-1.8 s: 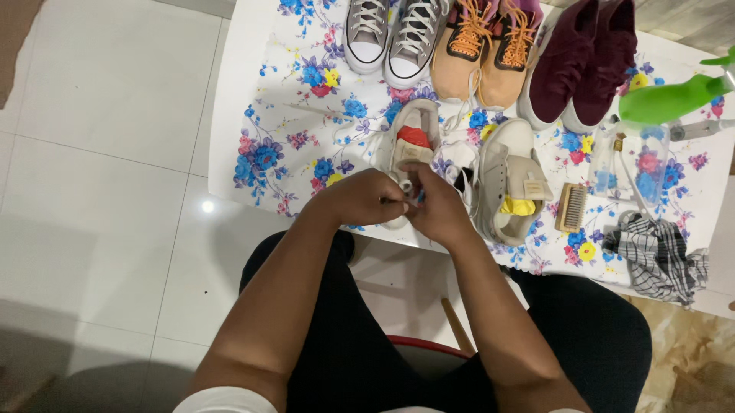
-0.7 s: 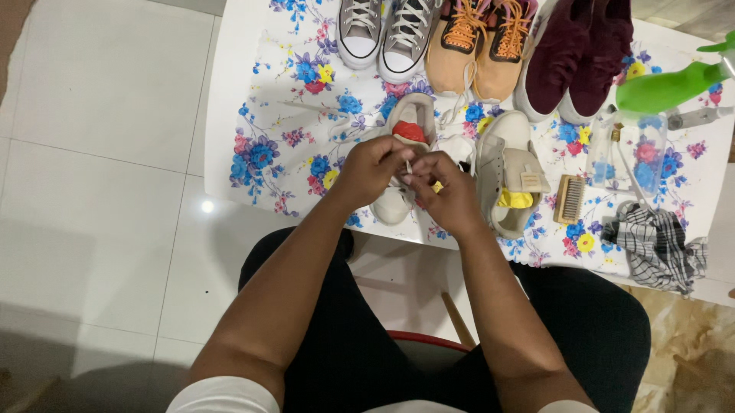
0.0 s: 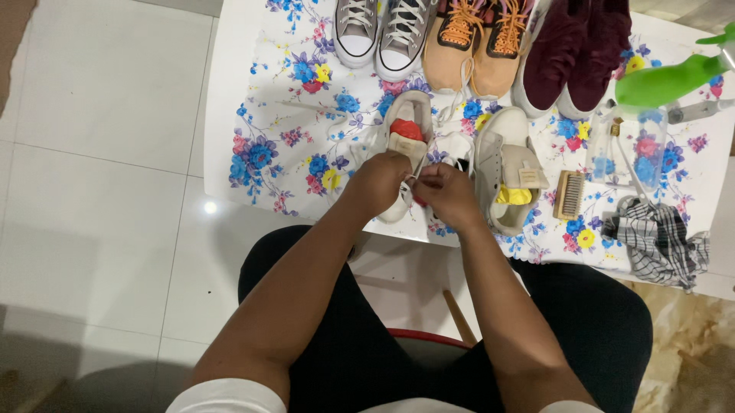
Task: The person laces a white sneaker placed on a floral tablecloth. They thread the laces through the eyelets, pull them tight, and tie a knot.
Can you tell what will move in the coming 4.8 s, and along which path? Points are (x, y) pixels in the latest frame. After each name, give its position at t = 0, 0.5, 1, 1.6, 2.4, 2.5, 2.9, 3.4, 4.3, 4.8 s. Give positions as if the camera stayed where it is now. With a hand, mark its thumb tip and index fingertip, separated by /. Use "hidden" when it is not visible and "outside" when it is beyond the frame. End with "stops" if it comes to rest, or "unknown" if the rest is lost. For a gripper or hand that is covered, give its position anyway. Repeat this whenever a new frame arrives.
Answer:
left hand: (405, 174)/(407, 181) (409, 178)/(404, 188) (405, 181)/(405, 185) (411, 175)/(404, 181) (408, 189)/(414, 170) (404, 190)/(414, 171) (395, 196)/(416, 148) stops
right hand: (410, 184)/(417, 177) (416, 187)/(416, 177) (419, 187)/(416, 179) (419, 184)/(416, 182) (480, 151)/(476, 151) (468, 159)/(460, 164) (431, 170)/(431, 179) (471, 153)/(488, 149) (480, 148)/(479, 143) (434, 173)/(433, 176)

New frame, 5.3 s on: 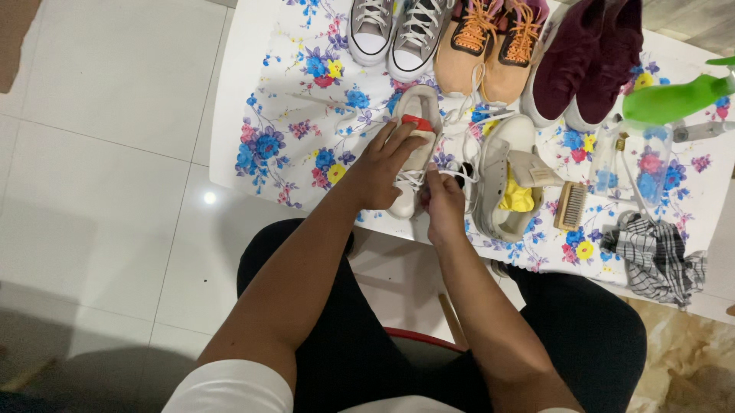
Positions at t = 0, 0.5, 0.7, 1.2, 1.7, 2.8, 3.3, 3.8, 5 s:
white shoelace: (420, 176) (424, 174) (422, 175) (424, 173) (442, 170) (406, 167) (396, 166) (395, 165) (389, 159)
left hand: (398, 193)/(425, 142) (397, 193)/(425, 143) (397, 192)/(425, 143) (401, 175)/(403, 172) (403, 156)/(403, 140) (391, 160)/(390, 165) (387, 157)/(396, 158) (389, 158)/(393, 165) (361, 143)/(367, 145)
right hand: (431, 165)/(430, 183) (453, 165)/(455, 155) (438, 175)/(441, 173) (460, 165)/(451, 161) (596, 132)/(567, 123) (427, 171)/(417, 167) (403, 164)/(401, 159) (405, 165)/(407, 162) (408, 162)/(406, 160)

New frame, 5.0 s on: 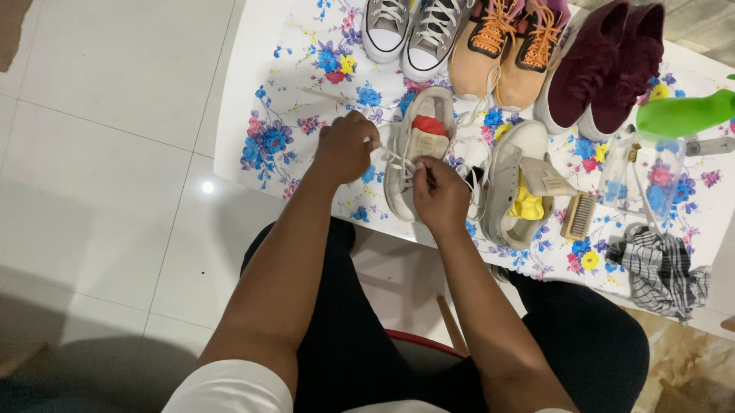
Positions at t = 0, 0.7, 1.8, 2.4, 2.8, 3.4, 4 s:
white shoelace: (399, 161) (409, 169) (402, 161) (406, 166) (398, 162) (431, 157) (435, 166)
left hand: (370, 143)/(377, 146) (399, 145)/(395, 149) (367, 122)/(370, 131) (393, 153)/(393, 158) (348, 114)/(359, 119) (439, 171)/(450, 171) (400, 175)/(408, 185)
right hand: (419, 166)/(417, 163) (441, 159)/(456, 146) (449, 156)/(451, 154) (449, 156)/(450, 154) (449, 155)/(448, 152) (468, 148)/(453, 172) (505, 134)/(492, 128)

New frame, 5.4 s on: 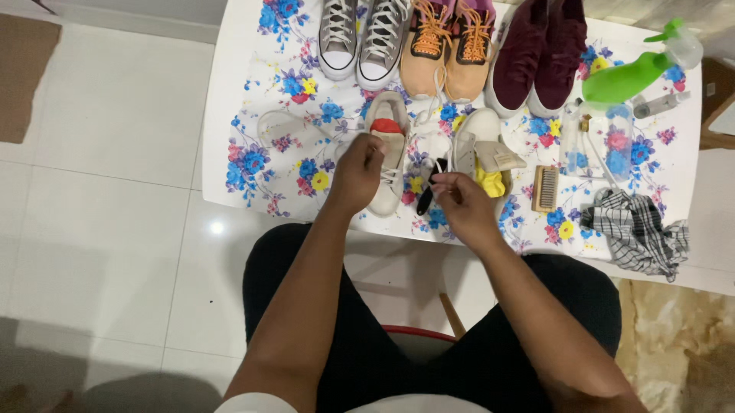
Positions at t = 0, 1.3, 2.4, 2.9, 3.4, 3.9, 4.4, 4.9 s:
white shoelace: (386, 173) (401, 169) (406, 160) (401, 165) (401, 168) (404, 171) (410, 164) (401, 175)
left hand: (378, 148)/(381, 148) (394, 165)/(391, 171) (378, 149)/(394, 143) (370, 152)/(373, 124) (368, 151)/(377, 124) (373, 151)/(370, 124) (373, 153)/(376, 130) (379, 152)/(376, 150)
right hand: (441, 193)/(433, 179) (410, 168)/(402, 170) (438, 151)/(437, 150) (424, 153)/(425, 159) (417, 155)/(415, 157) (421, 160)/(422, 168) (495, 118)/(488, 115) (419, 160)/(417, 175)

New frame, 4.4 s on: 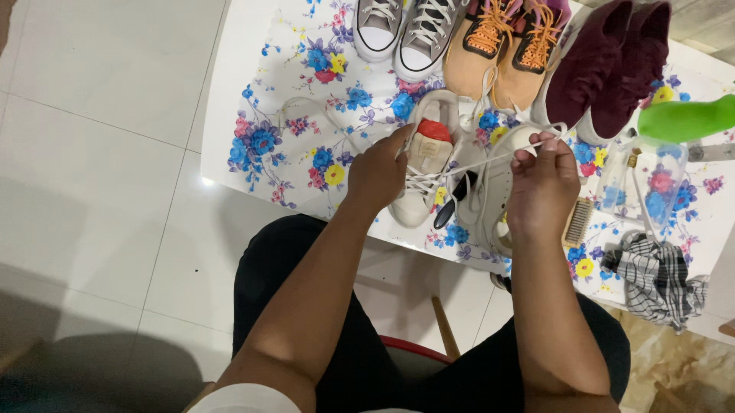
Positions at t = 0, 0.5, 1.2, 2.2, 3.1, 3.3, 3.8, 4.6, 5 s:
white shoelace: (442, 174) (427, 182) (434, 178) (449, 175) (417, 176) (417, 176) (412, 181) (413, 177) (417, 177)
left hand: (403, 156)/(410, 128) (409, 155)/(405, 150) (401, 158)/(403, 146) (395, 160)/(403, 159) (404, 163)/(409, 162) (404, 164)/(409, 164) (403, 165)/(408, 164) (400, 155)/(395, 168) (403, 153)/(401, 153)
right hand: (554, 143)/(546, 137) (451, 170)/(444, 183) (480, 159)/(475, 163) (733, 140)/(705, 136) (430, 170)/(427, 164) (426, 173)/(427, 168) (418, 171)/(419, 167) (437, 168)/(432, 162) (455, 163)/(455, 154)

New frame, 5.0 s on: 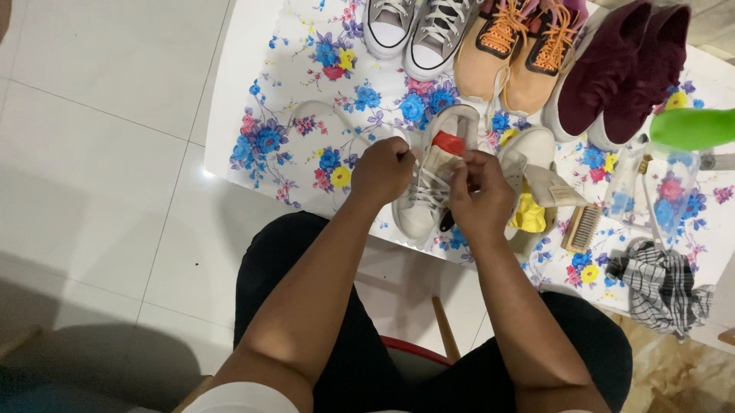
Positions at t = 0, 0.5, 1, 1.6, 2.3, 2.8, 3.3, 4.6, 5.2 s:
white shoelace: (425, 179) (424, 173) (424, 176) (423, 180) (424, 180) (407, 163) (413, 168) (452, 180) (457, 182)
left hand: (411, 154)/(409, 153) (399, 123)/(377, 141) (406, 146)/(407, 146) (412, 165)/(399, 176) (418, 165)/(408, 152) (295, 70)/(293, 53) (381, 88)/(388, 83) (462, 148)/(462, 156) (449, 175)/(452, 175)
right hand: (465, 165)/(465, 156) (460, 162)/(466, 154) (460, 162)/(465, 155) (461, 164)/(464, 155) (459, 162)/(462, 154) (461, 161)/(463, 156) (461, 162)/(460, 155) (478, 161)/(481, 148) (463, 186)/(459, 184)

